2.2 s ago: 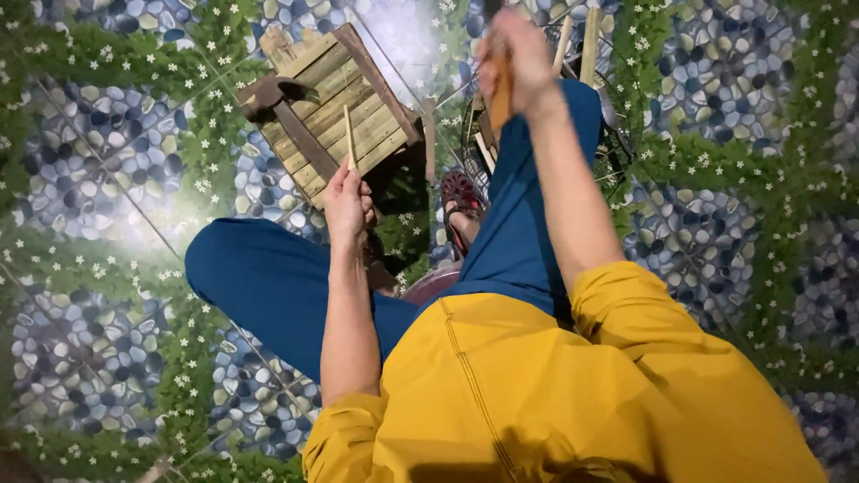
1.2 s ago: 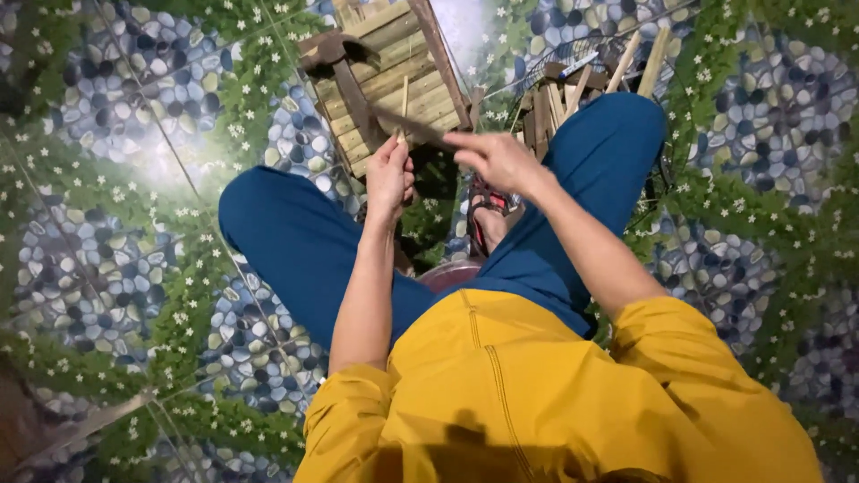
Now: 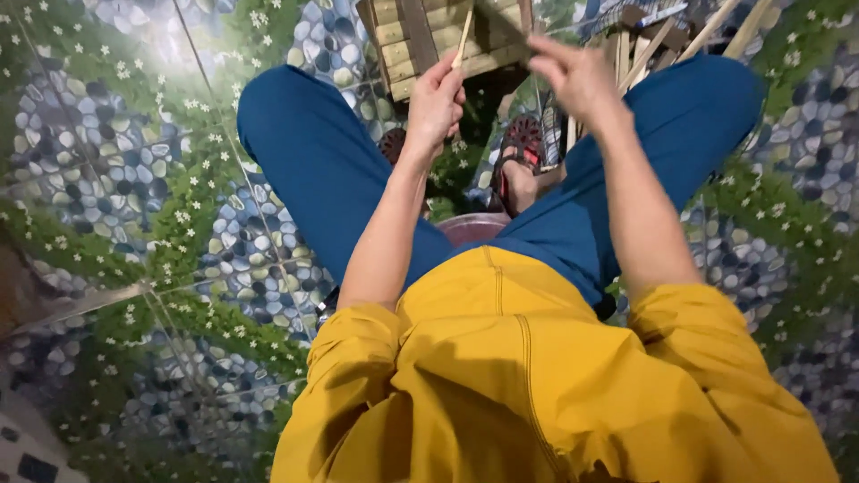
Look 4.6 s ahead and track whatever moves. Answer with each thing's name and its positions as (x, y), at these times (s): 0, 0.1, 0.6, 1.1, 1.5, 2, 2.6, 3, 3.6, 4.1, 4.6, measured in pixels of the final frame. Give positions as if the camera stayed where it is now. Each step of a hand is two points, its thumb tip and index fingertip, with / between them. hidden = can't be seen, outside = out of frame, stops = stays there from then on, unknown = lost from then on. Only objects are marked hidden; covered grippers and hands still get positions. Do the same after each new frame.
knife with wooden handle: (507, 28) (510, 22) (530, 22) (489, 65) (516, 41) (508, 34) (493, 59) (493, 52) (511, 27) (499, 63) (516, 26)
thin bamboo strip: (460, 51) (460, 53) (464, 59) (457, 89) (460, 77) (460, 79) (460, 66) stops
left hand: (457, 72)/(454, 49) (456, 72)/(464, 54) (460, 72)/(473, 71) (462, 70)/(451, 52) (462, 75)/(455, 51) (461, 77)/(457, 65) (453, 70)/(452, 61) (452, 72)/(454, 61) (452, 74)/(454, 62) (450, 76)/(448, 66) (453, 74)/(449, 51)
right hand: (529, 60)/(524, 40) (536, 56)/(534, 30) (551, 53)/(548, 29) (522, 96)/(515, 70) (533, 69)/(531, 42) (520, 75)/(518, 50) (520, 98)/(514, 73) (517, 95)/(511, 70) (533, 59)/(527, 38) (527, 103)/(519, 81) (538, 59)/(535, 41)

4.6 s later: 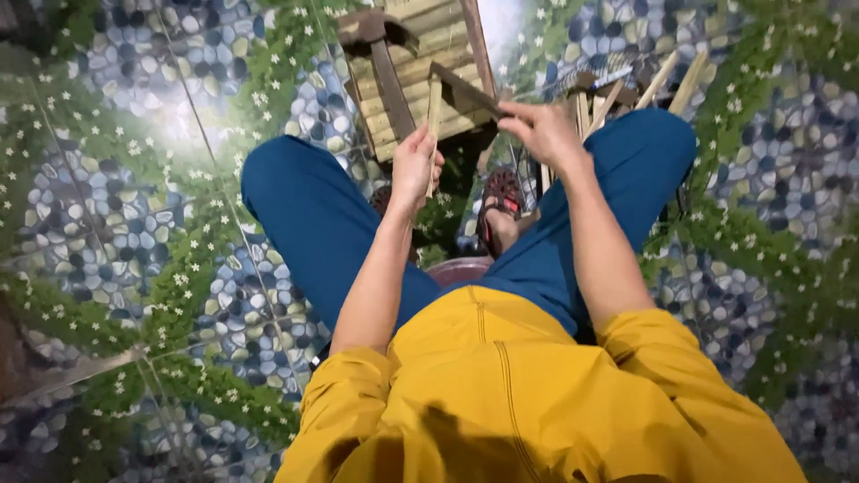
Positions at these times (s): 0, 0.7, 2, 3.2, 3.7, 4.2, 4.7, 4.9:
knife with wooden handle: (478, 97) (349, 74) (470, 103) (477, 97) (459, 122) (470, 99) (460, 123) (468, 104)
left hand: (428, 137)/(424, 119) (432, 143)/(440, 147) (431, 141)/(430, 131) (431, 140)/(426, 120) (426, 134)/(430, 121) stops
right hand: (499, 122)/(496, 107) (409, 115)/(389, 66) (496, 137)/(487, 119) (497, 121)/(495, 106) (489, 146)/(480, 130) (494, 126)/(485, 108) (488, 146)/(478, 131) (494, 129)/(485, 113)

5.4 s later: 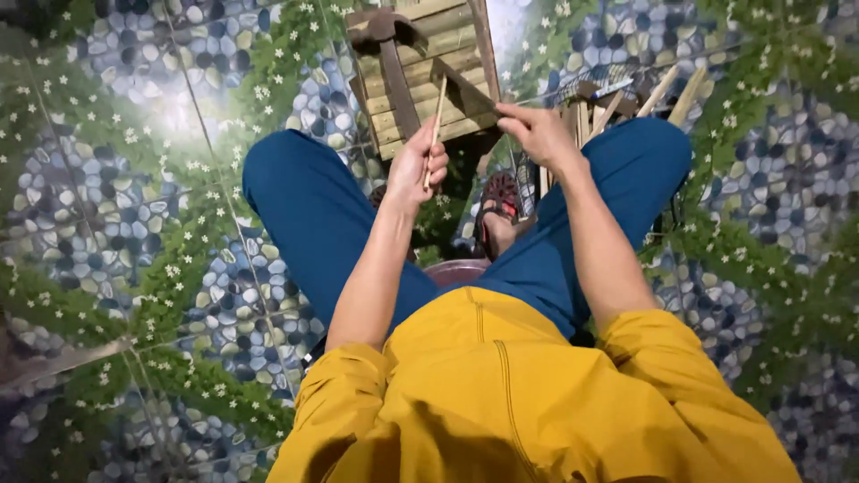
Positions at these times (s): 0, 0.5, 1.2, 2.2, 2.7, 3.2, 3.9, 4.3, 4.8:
knife with wooden handle: (478, 95) (466, 122) (475, 102) (465, 129) (481, 100) (480, 102) (478, 102) (481, 98) (478, 111)
left hand: (431, 128)/(436, 114) (430, 135)/(435, 119) (430, 134)/(433, 115) (438, 130)/(442, 132) (441, 134)/(448, 130) (439, 131)/(443, 126) (440, 134)/(441, 119) (439, 133)/(438, 124) (439, 138)/(435, 125)
right hand: (500, 120)/(494, 105) (494, 146)/(488, 130) (495, 127)/(490, 112) (491, 152)/(486, 131) (501, 125)/(500, 108) (499, 129)/(495, 111) (501, 131)/(501, 112) (500, 127)/(498, 108) (503, 138)/(499, 122)

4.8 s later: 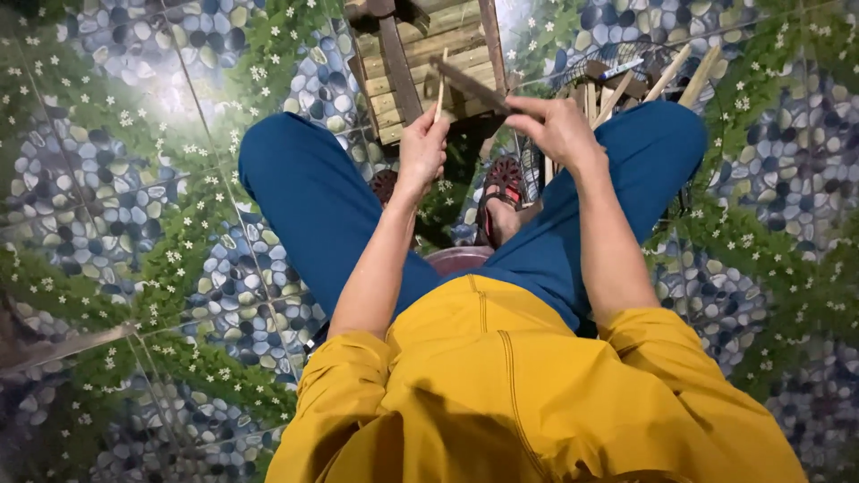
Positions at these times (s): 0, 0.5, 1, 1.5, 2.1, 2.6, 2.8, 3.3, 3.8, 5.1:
knife with wooden handle: (483, 93) (479, 94) (467, 117) (471, 101) (493, 77) (516, 73) (512, 74) (496, 71) (495, 62) (491, 71)
thin bamboo strip: (439, 111) (438, 113) (436, 107) (436, 111) (435, 119) (473, 116) (479, 118) (469, 131) (465, 115) (452, 116)
left hand: (443, 121)/(438, 107) (443, 120)/(437, 108) (438, 121)/(440, 115) (439, 115)/(441, 99) (439, 116)/(448, 120) (477, 130)/(478, 130) (486, 139)/(482, 138) (462, 77)/(470, 85) (465, 117)/(473, 123) (447, 116)/(447, 102)
right hand: (510, 121)/(505, 104) (498, 125)/(494, 102) (499, 144)/(493, 121) (495, 126)/(492, 106) (511, 107)/(510, 87) (489, 93)/(485, 85) (482, 97)/(491, 94) (467, 106)/(476, 103) (487, 85)/(488, 99) (511, 103)/(508, 81)

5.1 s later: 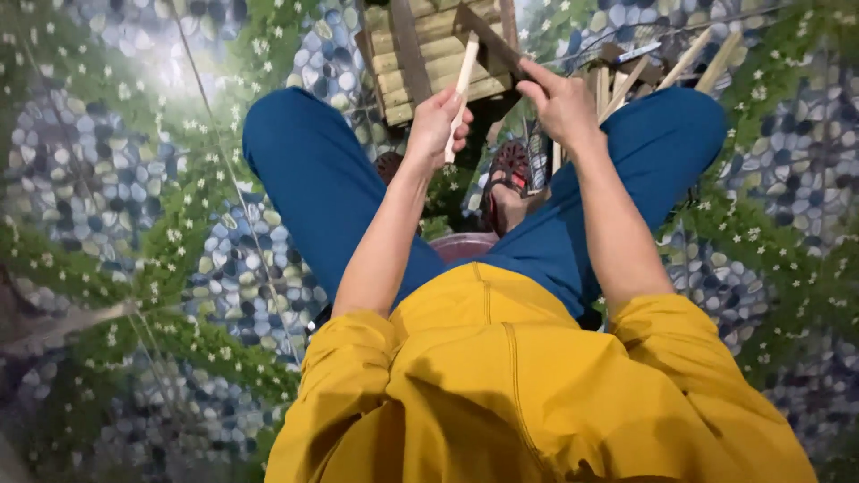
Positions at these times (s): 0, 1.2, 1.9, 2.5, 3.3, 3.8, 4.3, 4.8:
knife with wooden handle: (503, 51) (502, 48) (480, 78) (499, 56) (493, 59) (496, 64) (497, 70) (495, 59)
right hand: (522, 85)/(520, 62) (516, 79)/(515, 60) (505, 106)/(498, 87) (520, 89)/(518, 69) (511, 90)/(509, 69) (515, 95)/(516, 74) (501, 92)/(504, 76) (488, 99)/(489, 101)

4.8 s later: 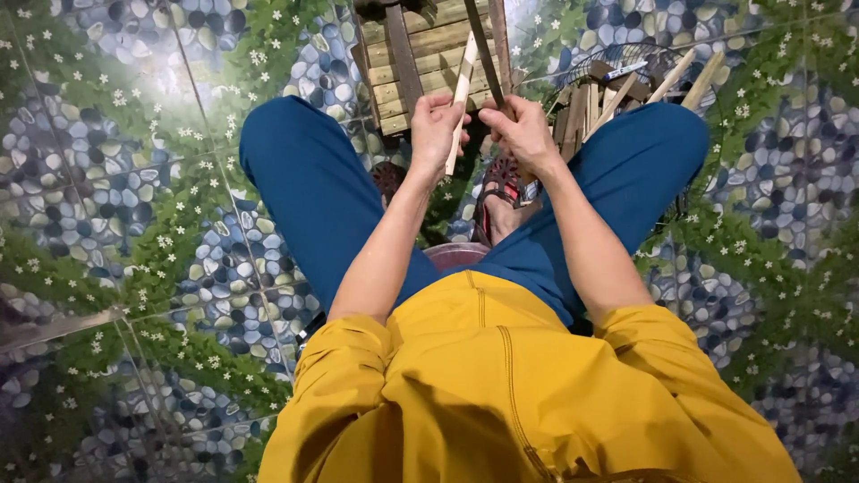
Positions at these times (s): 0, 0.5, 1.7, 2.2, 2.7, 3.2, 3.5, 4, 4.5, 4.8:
knife with wooden handle: (490, 72) (475, 75) (478, 86) (492, 62) (470, 95) (483, 76) (487, 72) (481, 85) (477, 96) (481, 85)
thin bamboo strip: (460, 103) (465, 104) (458, 102) (456, 108) (450, 103) (449, 110) (450, 110) (447, 107) (446, 109) (446, 121)
left hand: (461, 103)/(451, 99) (466, 105)/(466, 106) (453, 107)/(450, 92) (455, 113)/(457, 95) (451, 106)/(457, 105) (448, 110)/(448, 87) stops
right hand: (483, 111)/(484, 113) (486, 103)/(480, 98) (492, 111)/(496, 95) (510, 89)/(518, 60) (491, 119)/(495, 91) (498, 99)/(507, 78) (502, 98)/(522, 67) (496, 111)/(508, 90) (481, 122)/(499, 99) (497, 115)/(512, 94)

